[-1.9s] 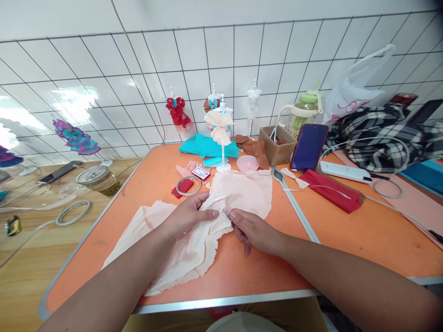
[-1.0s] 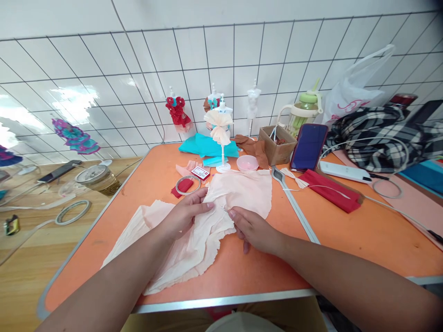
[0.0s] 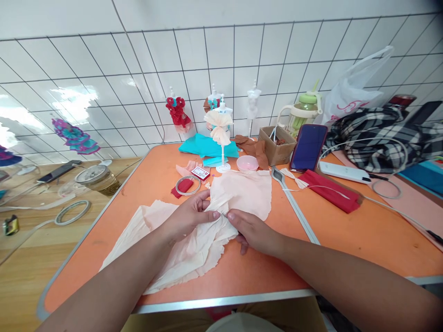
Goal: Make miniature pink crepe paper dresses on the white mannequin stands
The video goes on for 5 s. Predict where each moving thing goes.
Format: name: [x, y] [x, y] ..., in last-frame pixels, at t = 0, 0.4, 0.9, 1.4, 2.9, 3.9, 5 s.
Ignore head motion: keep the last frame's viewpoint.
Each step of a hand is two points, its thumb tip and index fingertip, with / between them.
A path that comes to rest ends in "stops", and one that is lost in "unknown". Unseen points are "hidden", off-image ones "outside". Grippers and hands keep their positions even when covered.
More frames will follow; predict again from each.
black thread snips: [226, 216] [228, 215] [228, 215] [224, 212] [226, 217] [243, 228] hidden
large crumpled pale pink crepe paper sheet: [187, 251] [188, 253] [188, 252] [189, 253] [191, 257] [138, 207] [338, 156]
flat rectangular pink crepe paper piece: [245, 191] [245, 191] [245, 191] [245, 191] [245, 191] [239, 192] [245, 206]
left hand: [223, 215]/[226, 196] [224, 214]/[225, 198] [223, 215]/[222, 199] [224, 216]/[225, 197] [231, 224]/[233, 209] [133, 200]/[135, 198] [222, 225]/[235, 209]
right hand: [228, 213]/[230, 230] [227, 212]/[228, 228] [228, 212]/[228, 228] [227, 213]/[228, 229] [227, 213]/[231, 228] [242, 238]/[235, 229] [348, 148]/[336, 149]

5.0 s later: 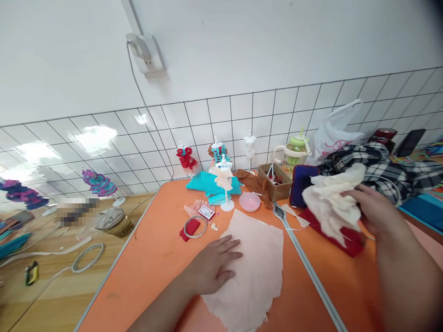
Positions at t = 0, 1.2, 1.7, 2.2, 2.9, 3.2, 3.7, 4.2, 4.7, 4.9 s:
black thread snips: hidden [231, 229] [229, 232] [278, 212] [251, 257] [249, 254] [258, 249] stops
flat rectangular pink crepe paper piece: [251, 266] [239, 258] [230, 257] [234, 251] [231, 244] [230, 242] [235, 235] stops
left hand: [231, 276]/[243, 257] [248, 287]/[226, 243] [212, 249]/[199, 244] [237, 282]/[225, 234] [232, 282]/[224, 232] [229, 282]/[224, 232] [233, 272]/[237, 252] [221, 267]/[223, 253] [227, 267]/[227, 263] [232, 267]/[234, 272]
right hand: [340, 193]/[331, 191] [236, 229]/[224, 224] [234, 232]/[223, 225] [278, 210]/[282, 212] [248, 260]/[248, 262] [250, 261]/[252, 259] [259, 256]/[256, 254] stops

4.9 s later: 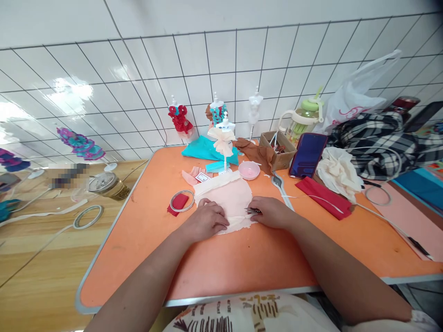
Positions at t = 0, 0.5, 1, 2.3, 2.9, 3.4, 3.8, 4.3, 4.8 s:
black thread snips: [254, 211] [251, 213] [235, 220] [232, 226] [273, 217] [329, 168] [258, 203] [225, 213] [226, 207]
flat rectangular pink crepe paper piece: [230, 199] [230, 199] [223, 195] [225, 202] [233, 217] [246, 206] [237, 218] [261, 206] [260, 208]
left hand: [228, 227]/[229, 230] [228, 229]/[228, 228] [222, 215]/[226, 217] [210, 207]/[218, 201] [203, 207]/[206, 201] [221, 226]/[221, 205] [227, 219]/[225, 208] [213, 209]/[211, 209] [215, 207]/[217, 207]
right hand: [253, 219]/[251, 215] [250, 219]/[247, 215] [231, 228]/[229, 223] [232, 235]/[229, 231] [274, 227]/[269, 227] [310, 171]/[306, 174] [248, 202]/[245, 199] [230, 214]/[222, 210] [226, 210]/[227, 211]

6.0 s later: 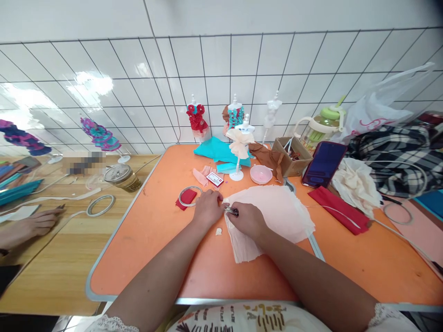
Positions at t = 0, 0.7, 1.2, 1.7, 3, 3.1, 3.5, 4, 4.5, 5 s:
black thread snips: [233, 211] [240, 227] [240, 229] [237, 228] [237, 228] [237, 228] [236, 228] [246, 221] [256, 211] [260, 206]
flat rectangular pink crepe paper piece: [271, 216] [270, 207] [273, 209] [274, 209] [273, 211] [273, 211] [273, 212] [275, 207] [260, 226] [255, 220]
left hand: [226, 203]/[221, 201] [234, 214]/[232, 207] [234, 225]/[232, 206] [234, 224]/[231, 206] [235, 226]/[232, 207] [234, 226]/[232, 207] [234, 227]/[231, 207] [235, 221]/[231, 205] [225, 207]/[226, 206] [218, 207]/[221, 206]
right hand: [231, 213]/[234, 216] [243, 227]/[239, 230] [242, 227]/[241, 231] [241, 226]/[239, 229] [242, 226]/[240, 229] [242, 226]/[240, 229] [242, 226]/[241, 230] [243, 222]/[239, 220] [258, 219]/[254, 209] [259, 218]/[257, 204]

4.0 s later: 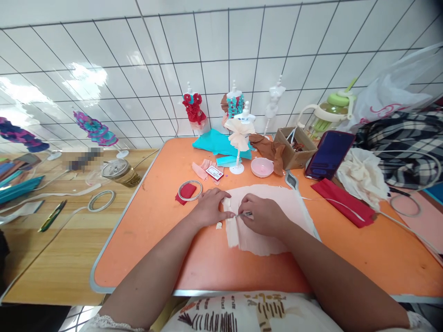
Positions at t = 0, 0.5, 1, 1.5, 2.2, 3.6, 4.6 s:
black thread snips: [246, 215] [256, 204] [260, 199] [257, 195] [238, 215] [240, 208] [231, 229]
flat rectangular pink crepe paper piece: [276, 201] [259, 220] [254, 214] [269, 203] stops
small pleated pink crepe paper strip: hidden hidden [222, 207] [239, 220] [238, 239] [235, 234] [227, 237]
left hand: [234, 215]/[231, 198] [224, 201]/[225, 200] [217, 200]/[220, 200] [225, 212]/[236, 213] [229, 220]/[228, 214] [223, 223]/[220, 207] [217, 217]/[216, 204]
right hand: [243, 215]/[238, 213] [258, 212]/[253, 202] [259, 211]/[257, 197] [247, 198]/[246, 208] [233, 226]/[238, 213] [236, 213]/[238, 213] [231, 236]/[225, 226]

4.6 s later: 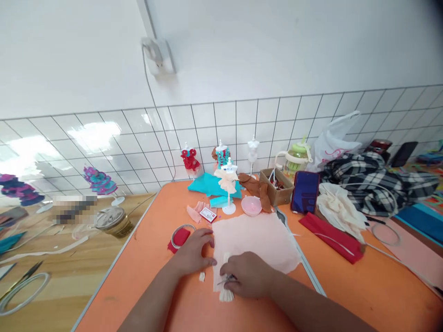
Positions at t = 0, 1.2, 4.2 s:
black thread snips: [229, 279] [296, 217] [261, 222]
flat rectangular pink crepe paper piece: [255, 240] [235, 264] [236, 244]
small pleated pink crepe paper strip: [226, 291] [292, 231] [302, 242]
left hand: [214, 266]/[213, 251] [199, 232]/[199, 226] [210, 231]/[236, 236]
right hand: [229, 288]/[223, 277] [300, 224]/[299, 219] [252, 225]/[259, 227]

